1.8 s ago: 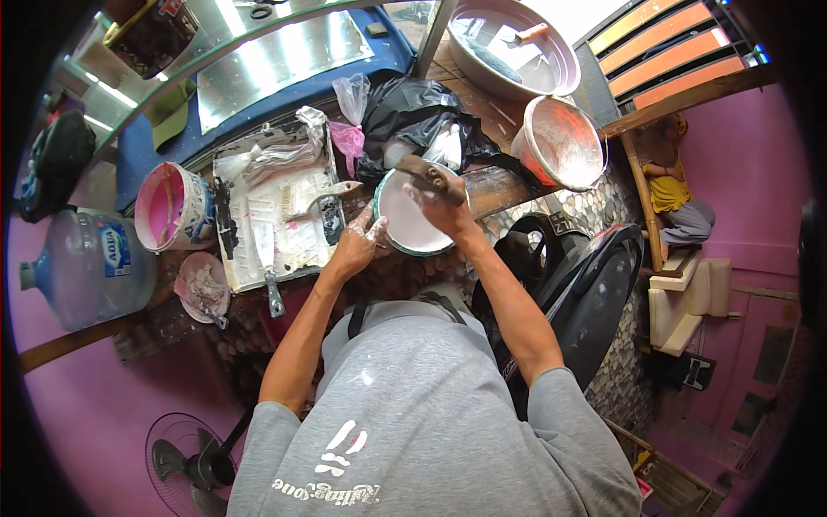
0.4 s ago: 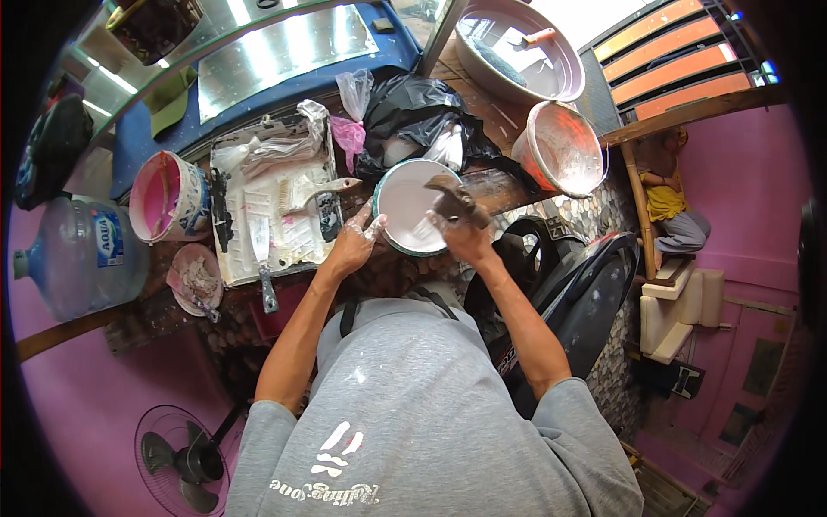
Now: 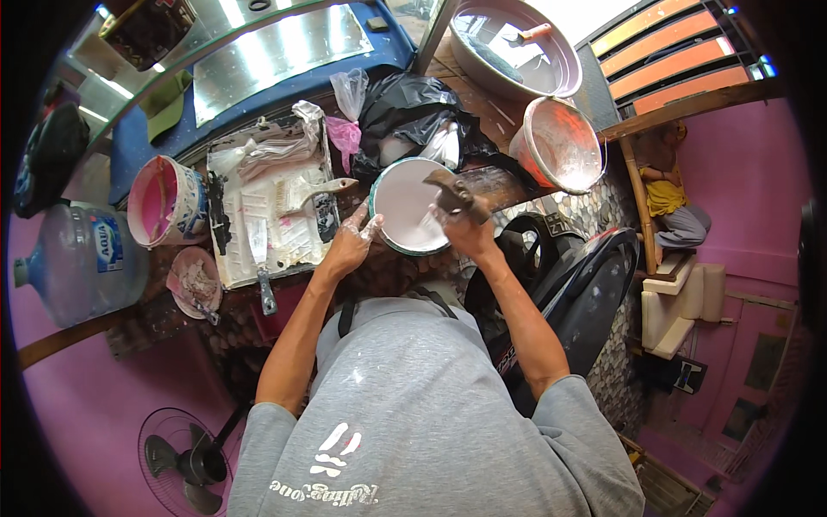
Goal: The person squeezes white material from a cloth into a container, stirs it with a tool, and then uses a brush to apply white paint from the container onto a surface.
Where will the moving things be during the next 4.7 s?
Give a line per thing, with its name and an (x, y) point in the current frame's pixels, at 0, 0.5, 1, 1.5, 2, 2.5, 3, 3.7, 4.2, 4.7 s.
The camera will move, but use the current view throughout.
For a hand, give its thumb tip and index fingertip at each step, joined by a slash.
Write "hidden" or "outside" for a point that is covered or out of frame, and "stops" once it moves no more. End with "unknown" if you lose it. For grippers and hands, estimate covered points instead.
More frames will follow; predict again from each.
claw hammer with paint-coated handle: (454, 202) (444, 201) (438, 201) (434, 194) (442, 174) (455, 184) (446, 182) (424, 222) (450, 210) (453, 204)
right hand: (430, 204)/(435, 196) (424, 204)/(430, 192) (419, 206)/(423, 188) (417, 200)/(423, 190) (424, 182)/(428, 181) (431, 192)/(436, 179) (422, 192)/(425, 171) (411, 227)/(410, 214) (430, 218)/(431, 198) (433, 205)/(432, 188)

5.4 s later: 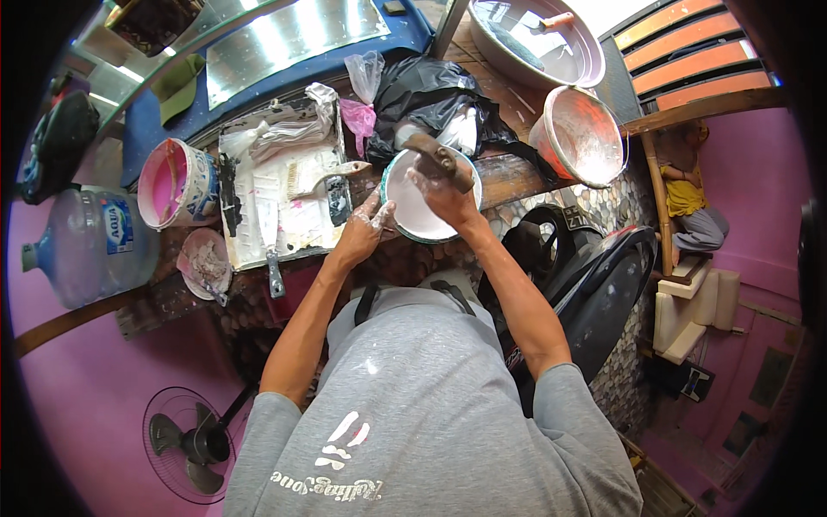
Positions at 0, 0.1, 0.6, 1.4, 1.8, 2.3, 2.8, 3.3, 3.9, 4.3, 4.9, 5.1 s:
claw hammer with paint-coated handle: (433, 165) (455, 163) (470, 176) (474, 174) (478, 173) (471, 176) (465, 163) (445, 219) (439, 205) (435, 236) (414, 269) (418, 269)
left hand: (393, 204)/(389, 186) (393, 203)/(390, 188) (393, 202)/(389, 189) (393, 203)/(390, 191) (393, 203)/(390, 189) (394, 203)/(390, 187) (393, 202)/(389, 185) (393, 206)/(388, 185) (392, 204)/(388, 188) (415, 210)/(435, 218) (421, 236)/(427, 262) (424, 239)/(429, 270)
right hand: (419, 176)/(425, 169) (438, 173)/(444, 164) (447, 183)/(452, 172) (450, 178)/(456, 170) (455, 180)/(460, 170) (451, 180)/(454, 169) (443, 167)/(446, 157) (430, 216)/(431, 205) (426, 196)/(425, 187) (428, 238)/(426, 212) (433, 197)/(429, 175) (343, 157)/(344, 153)

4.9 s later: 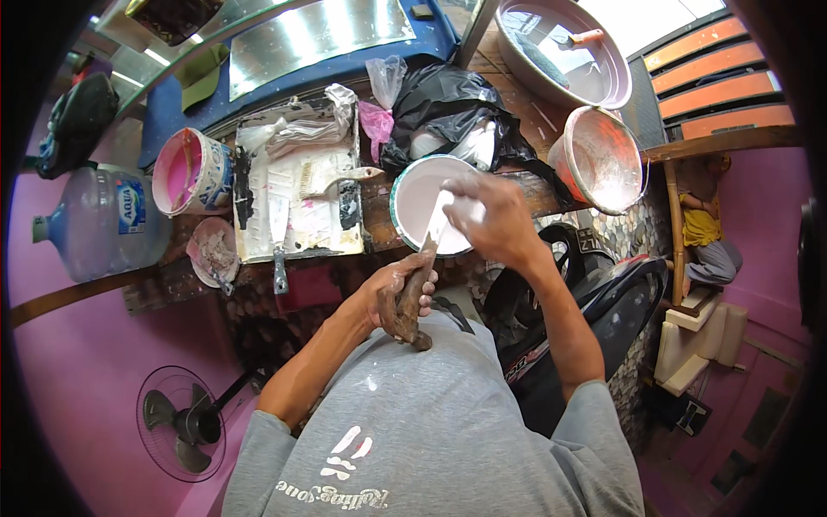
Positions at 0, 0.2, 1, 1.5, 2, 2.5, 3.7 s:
claw hammer with paint-coated handle: (416, 282) (420, 283) (408, 281) (387, 275) (383, 270) stops
wide paintbrush: (333, 176) (330, 172) (370, 136) (452, 217) (476, 201) (456, 228) (468, 223)
left hand: (426, 249)/(431, 276) (429, 254)/(431, 285) (411, 262)/(412, 294) (382, 254)/(383, 290) (379, 271)/(376, 306) (382, 293)/(358, 288) (380, 286)/(362, 299)
right hand: (441, 214)/(439, 191) (355, 162)/(357, 158) (400, 140)/(401, 122) (490, 224)/(487, 200) (518, 206)/(508, 189) (506, 231)/(500, 207) (509, 236)/(511, 215)

